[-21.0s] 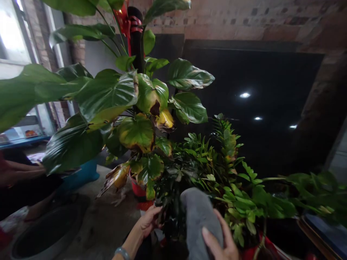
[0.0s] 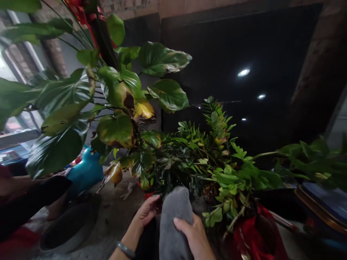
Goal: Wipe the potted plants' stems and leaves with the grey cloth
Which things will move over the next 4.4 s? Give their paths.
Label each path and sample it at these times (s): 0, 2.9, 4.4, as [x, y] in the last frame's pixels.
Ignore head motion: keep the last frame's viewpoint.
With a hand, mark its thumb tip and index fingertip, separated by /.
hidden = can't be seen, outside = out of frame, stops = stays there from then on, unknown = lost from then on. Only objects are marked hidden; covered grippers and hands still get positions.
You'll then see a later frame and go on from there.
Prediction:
grey cloth: [176, 222] [166, 172] [147, 205]
left hand: [161, 196]/[161, 196] [104, 223]/[123, 201] [147, 220]/[145, 205]
right hand: [178, 215]/[180, 208] [164, 183]/[170, 181] [197, 183]/[205, 180]

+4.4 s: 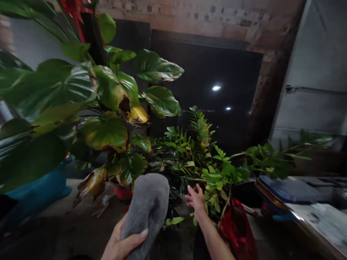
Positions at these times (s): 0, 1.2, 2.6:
grey cloth: [145, 213] [158, 198] [152, 211]
left hand: [149, 227]/[141, 214] [157, 191]/[159, 183] [150, 221]/[153, 204]
right hand: [188, 185]/[193, 183] [186, 198]/[183, 200] unknown

